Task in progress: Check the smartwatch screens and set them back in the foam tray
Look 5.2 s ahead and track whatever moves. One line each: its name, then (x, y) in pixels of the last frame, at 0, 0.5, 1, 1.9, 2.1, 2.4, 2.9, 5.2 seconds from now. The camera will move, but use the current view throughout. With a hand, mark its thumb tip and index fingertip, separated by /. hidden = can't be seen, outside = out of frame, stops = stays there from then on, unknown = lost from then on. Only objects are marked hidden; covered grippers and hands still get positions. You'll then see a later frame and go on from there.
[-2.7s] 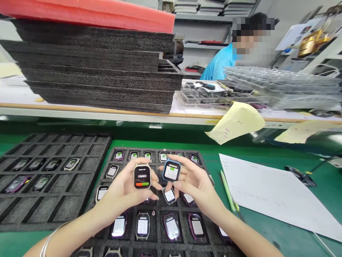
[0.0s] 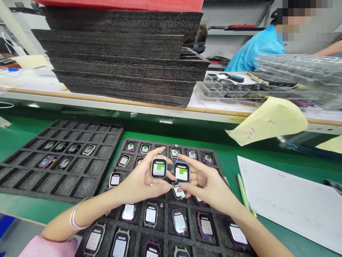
silver smartwatch: hidden hidden (141, 164) (161, 156) (160, 160) (160, 162) (164, 169) hidden
purple smartwatch: hidden hidden (194, 172) (188, 156) (186, 159) (186, 160) (191, 164) hidden
left hand: (170, 188)/(167, 149) (161, 173)/(164, 161) (133, 166)/(138, 163) (164, 167)/(166, 152) (158, 173)/(165, 155) (159, 176)/(168, 151) (170, 169)/(174, 161) unknown
right hand: (178, 182)/(175, 153) (179, 178)/(174, 162) (196, 178)/(192, 169) (185, 163)/(185, 149) (182, 167)/(186, 150) (181, 172)/(184, 151) (192, 158)/(187, 153) unknown

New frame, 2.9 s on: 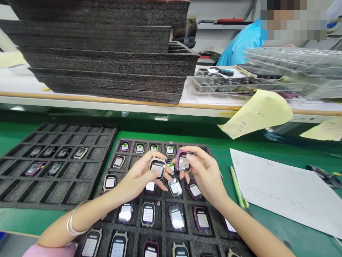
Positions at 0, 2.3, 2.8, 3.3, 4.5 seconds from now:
silver smartwatch: (157, 168) hidden hidden (135, 170) (150, 163)

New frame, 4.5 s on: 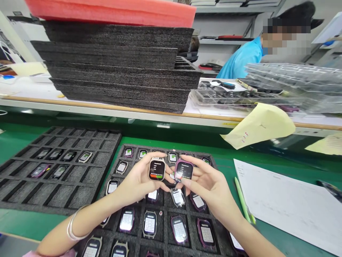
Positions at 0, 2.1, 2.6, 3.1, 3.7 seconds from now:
silver smartwatch: (157, 169) (141, 171) (143, 178) (143, 178) hidden
purple smartwatch: (184, 171) (190, 178) (194, 183) stops
silver smartwatch: (122, 167) hidden hidden (126, 162) (154, 166)
purple smartwatch: hidden hidden (206, 185) (207, 173) (185, 160)
left hand: (167, 183)/(167, 156) (142, 175)/(146, 164) unknown
right hand: (181, 176)/(181, 156) (192, 185)/(185, 169) (213, 198)/(209, 185) (216, 182)/(207, 171) (183, 170)/(181, 152)

